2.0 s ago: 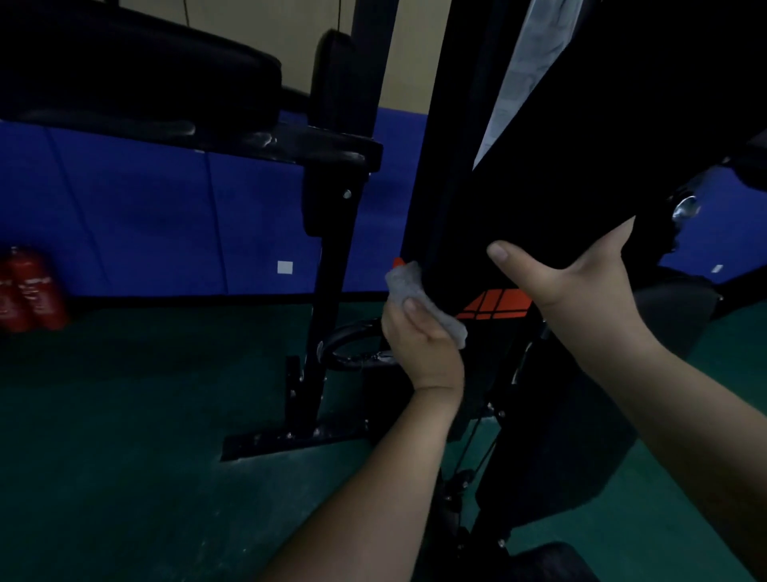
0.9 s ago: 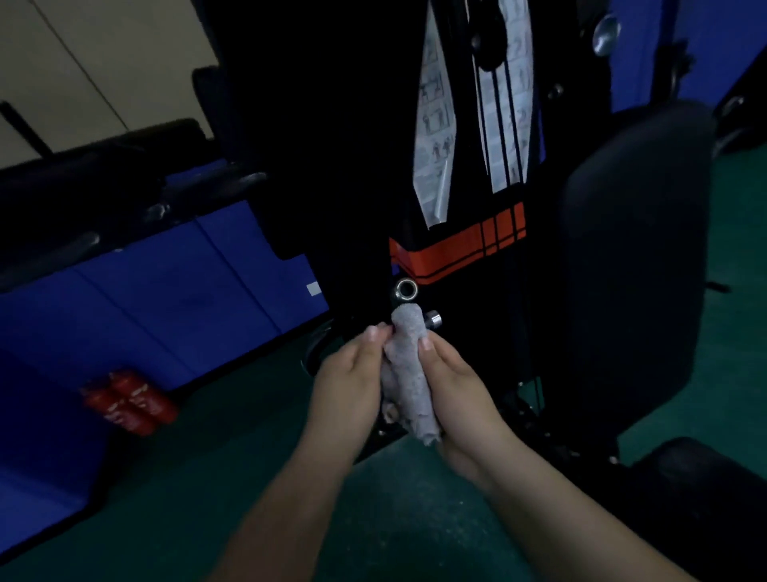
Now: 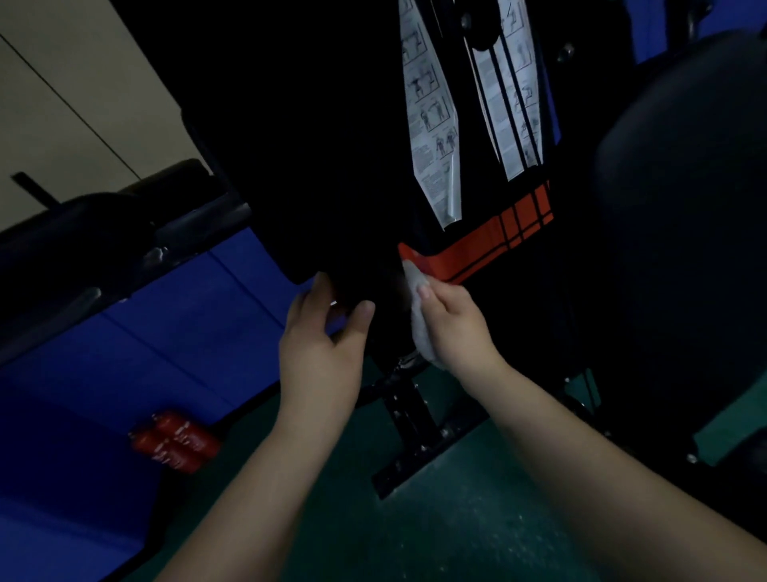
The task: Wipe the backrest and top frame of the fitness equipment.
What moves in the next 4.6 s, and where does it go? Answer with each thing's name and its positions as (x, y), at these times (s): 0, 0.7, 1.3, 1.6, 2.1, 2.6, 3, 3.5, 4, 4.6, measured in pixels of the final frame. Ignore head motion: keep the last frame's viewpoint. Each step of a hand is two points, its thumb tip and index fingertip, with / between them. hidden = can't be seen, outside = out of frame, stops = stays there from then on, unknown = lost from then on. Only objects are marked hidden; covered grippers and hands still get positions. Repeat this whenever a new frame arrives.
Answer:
light grey cleaning cloth: (419, 314) (468, 331) (432, 340) (385, 368) (372, 391) (389, 381) (395, 408) (384, 383) (371, 380) (343, 434)
left hand: (365, 301)/(333, 259) (350, 380)/(347, 355) (348, 379)/(353, 360) (350, 375)/(355, 364) (343, 382)/(350, 373) (341, 384)/(345, 380) (340, 385)/(344, 371) (339, 384)/(345, 371) (340, 387)/(346, 376) (335, 386)/(340, 376)
right hand: (415, 281)/(405, 304) (474, 324)/(486, 304) (418, 347)/(417, 328) (393, 373)/(387, 343) (378, 399)/(372, 368) (402, 393)/(393, 359) (394, 423)/(390, 391) (384, 400)/(380, 367) (384, 383)/(381, 365) (344, 413)/(339, 384)

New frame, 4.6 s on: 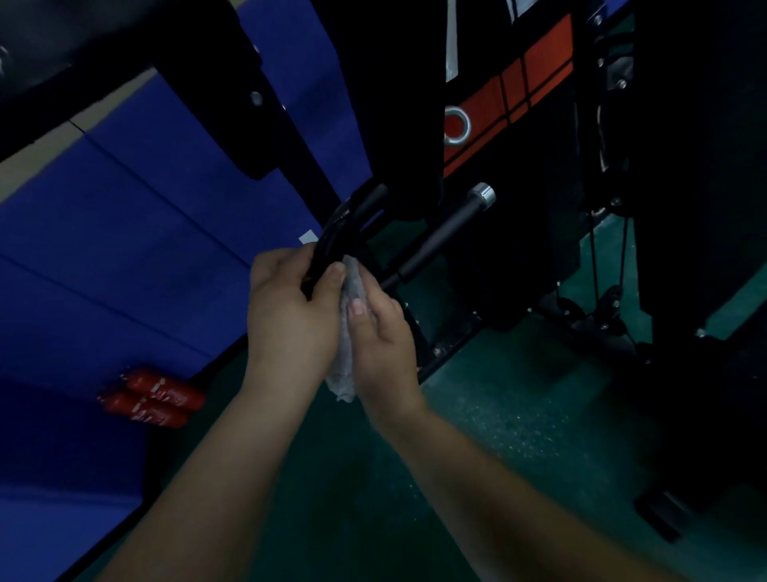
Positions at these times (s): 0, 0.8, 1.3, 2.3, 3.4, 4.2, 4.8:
light grey cleaning cloth: (348, 326) (487, 223) (441, 214) (294, 188) (342, 282) (402, 244) (377, 136)
left hand: (329, 260)/(334, 251) (339, 254)/(340, 239) (334, 254)/(337, 237) (286, 192)/(294, 158) (313, 268)/(334, 259) (400, 233)/(422, 227) (363, 112)/(398, 122)
right hand: (346, 300)/(333, 262) (500, 201)/(517, 164) (442, 221)/(434, 211) (394, 181)/(438, 120) (371, 160)/(424, 105) (349, 168)/(428, 124) (364, 156)/(397, 115)

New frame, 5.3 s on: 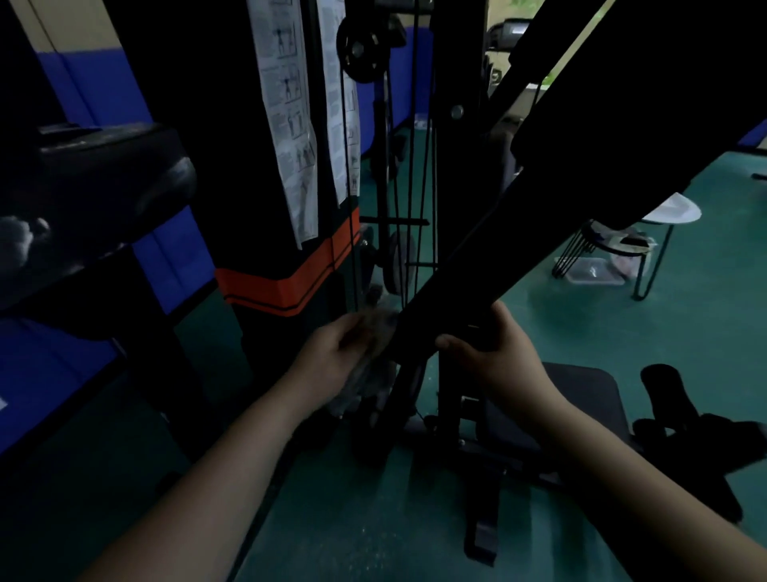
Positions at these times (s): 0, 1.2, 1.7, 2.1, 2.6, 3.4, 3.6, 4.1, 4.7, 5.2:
light grey cleaning cloth: (374, 350) (365, 381) (383, 360) (385, 377) (347, 466) (271, 420) (193, 312) (120, 267) hidden hidden
left hand: (371, 328)/(384, 315) (357, 363)/(377, 363) (389, 345)/(395, 340) (388, 353)/(397, 352) (370, 404)/(371, 384) (263, 374)/(245, 340) unknown
right hand: (432, 338)/(452, 298) (414, 333)/(440, 302) (417, 336)/(441, 299) (410, 331)/(439, 297) (417, 334)/(444, 308) (284, 361)/(215, 362) (224, 252)/(211, 205) (107, 219)/(153, 156) unknown

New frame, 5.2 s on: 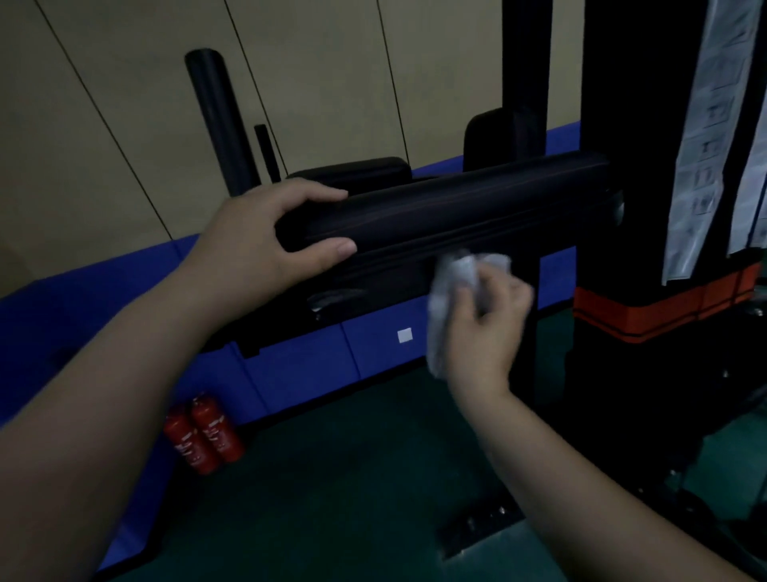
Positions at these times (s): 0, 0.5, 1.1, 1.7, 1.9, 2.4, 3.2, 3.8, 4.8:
light grey cleaning cloth: (453, 300) (373, 319) (431, 297) (632, 225) (599, 231) (640, 203) (624, 187) (597, 182) (556, 181)
left hand: (357, 242)/(353, 190) (355, 238)/(347, 198) (436, 219)/(395, 180) (624, 173)/(561, 154) (613, 182)/(555, 169) (608, 181)/(554, 174) (600, 184)/(547, 182) (607, 176)/(551, 178) (606, 177)/(557, 187)
right hand: (460, 277)/(458, 266) (378, 302)/(384, 288) (436, 289)/(433, 274) (634, 213)/(625, 218) (604, 229)/(600, 213) (644, 186)/(628, 190) (596, 180)/(591, 183) (583, 177)/(580, 175) (562, 188)/(567, 181)

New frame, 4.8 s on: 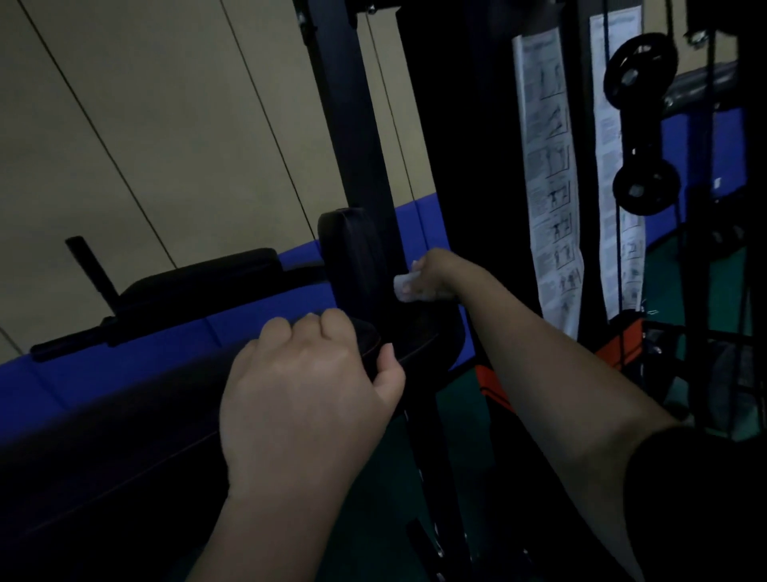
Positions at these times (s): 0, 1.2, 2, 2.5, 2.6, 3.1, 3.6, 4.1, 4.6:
light grey cleaning cloth: (409, 286) (401, 271) (405, 261) (428, 255) (420, 255) (424, 263) (424, 262) (406, 270) (420, 295)
right hand: (412, 295)/(423, 282) (408, 283)/(398, 280) (407, 270)/(399, 274) (422, 267)/(424, 263) (404, 264)/(409, 268) (413, 258)/(424, 242) (418, 256)/(420, 260) (405, 266)/(405, 265) (422, 292)/(414, 297)

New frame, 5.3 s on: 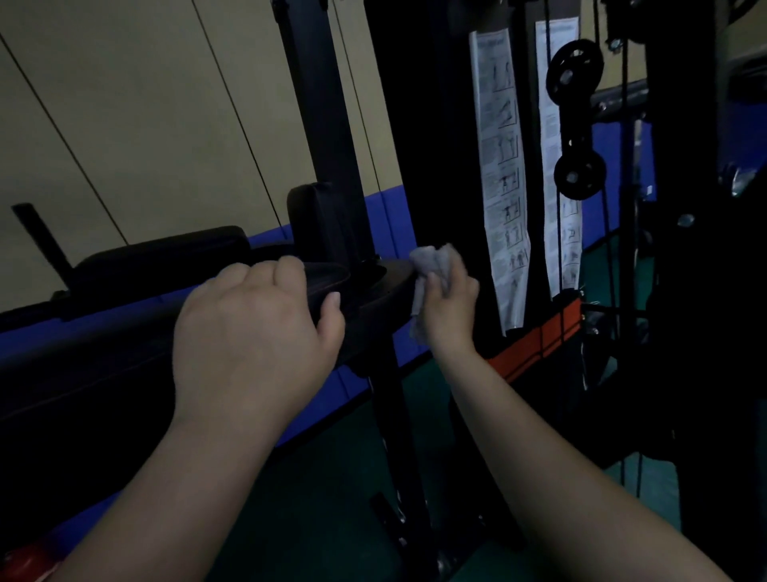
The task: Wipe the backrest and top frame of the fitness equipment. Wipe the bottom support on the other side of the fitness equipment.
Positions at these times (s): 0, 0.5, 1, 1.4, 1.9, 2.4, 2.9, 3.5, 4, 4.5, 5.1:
light grey cleaning cloth: (429, 278) (341, 375) (297, 393) (311, 480) outside outside outside outside outside outside (282, 494)
left hand: (327, 301)/(286, 301) (326, 301)/(288, 288) (189, 351)/(119, 323) (152, 481)/(81, 389) outside outside outside outside outside outside/(118, 569) (274, 467)/(293, 443)
right hand: (435, 274)/(446, 248) (340, 388)/(333, 355) (300, 407)/(298, 374) (313, 485)/(296, 449) outside outside outside outside outside outside (281, 478)/(293, 481)

